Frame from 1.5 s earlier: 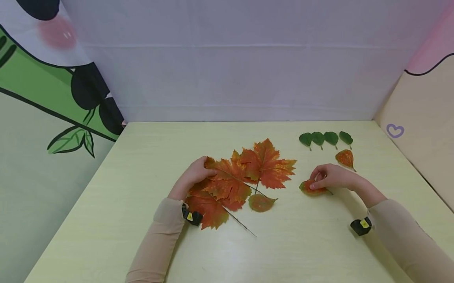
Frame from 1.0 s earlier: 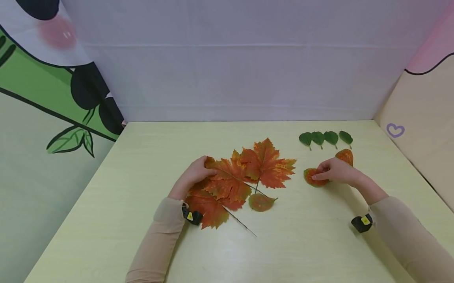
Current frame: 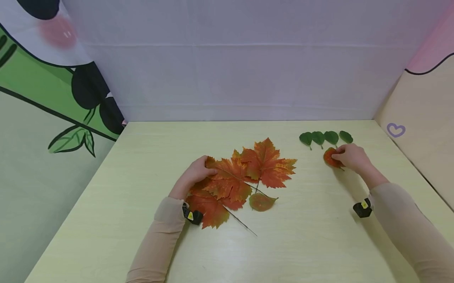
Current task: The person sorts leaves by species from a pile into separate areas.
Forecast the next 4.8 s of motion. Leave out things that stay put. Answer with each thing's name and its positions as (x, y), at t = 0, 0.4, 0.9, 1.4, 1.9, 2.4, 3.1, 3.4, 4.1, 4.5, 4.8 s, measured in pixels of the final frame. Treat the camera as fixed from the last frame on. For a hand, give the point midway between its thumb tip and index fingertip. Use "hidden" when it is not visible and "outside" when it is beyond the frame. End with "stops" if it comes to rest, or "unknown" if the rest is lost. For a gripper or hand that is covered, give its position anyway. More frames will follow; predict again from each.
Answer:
small orange oval leaf: (262, 202) (262, 202) (262, 202) (262, 202) (262, 202) (258, 202) (258, 202) (257, 203) (257, 199) (264, 192) (274, 186)
right hand: (326, 155) (327, 155) (323, 153) (295, 166) (270, 187) (256, 204) (252, 208) (251, 208) (255, 201) (262, 190) (270, 182)

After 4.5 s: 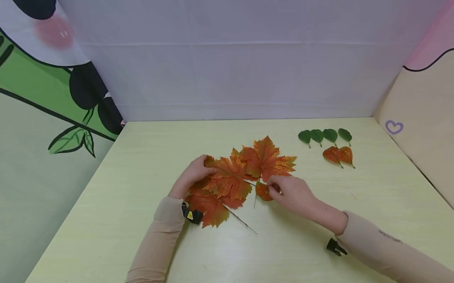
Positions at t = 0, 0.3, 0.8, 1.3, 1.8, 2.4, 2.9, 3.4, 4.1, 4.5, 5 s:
small orange oval leaf: (264, 191) (274, 185) (294, 174) (313, 161) (318, 158) stops
large yellow-orange maple leaf: (230, 177) (230, 177) (230, 177) (230, 177) (230, 178) (230, 177) (230, 177) (229, 174) (226, 167) (222, 161) (216, 143)
left hand: (207, 163) (207, 163) (208, 163) (207, 163) (208, 163) (208, 163) (208, 164) (207, 162) (204, 151) (204, 145) (196, 133)
right hand: (262, 189) (270, 181) (289, 168) (310, 157) (315, 153) (316, 152) (288, 153) (276, 158) (278, 158) (279, 158) (276, 155)

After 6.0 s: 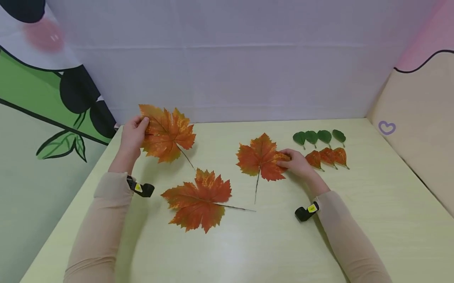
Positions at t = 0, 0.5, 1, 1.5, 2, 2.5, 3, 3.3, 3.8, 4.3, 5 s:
large yellow-orange maple leaf: (168, 134) (151, 134) (156, 145) (157, 145) (158, 146) (160, 147) (160, 146) (156, 147) stops
left hand: (143, 116) (130, 116) (137, 125) (137, 126) (135, 127) (139, 131) (143, 137) (152, 151) (161, 190) (166, 208) (171, 193)

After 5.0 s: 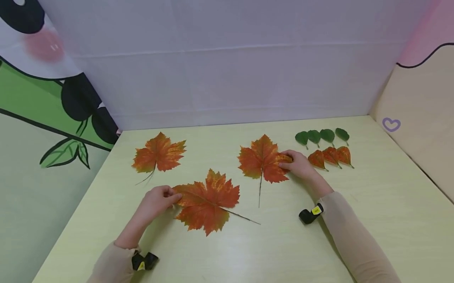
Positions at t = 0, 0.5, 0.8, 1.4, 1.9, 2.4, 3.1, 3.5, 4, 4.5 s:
large red-orange maple leaf: (264, 160) (264, 159) (263, 159) (263, 160) (263, 159) (263, 160) (263, 159) (262, 159) (262, 147) (259, 145)
large red-green maple leaf: (206, 202) (204, 195) (204, 190) (205, 174) (204, 162) (203, 155) (204, 151) stops
left hand: (174, 197) (173, 181) (173, 172) (185, 151) (188, 139) (189, 132) stops
right hand: (273, 159) (273, 159) (273, 159) (273, 159) (273, 159) (273, 159) (273, 158) (272, 156) (270, 142) (271, 139)

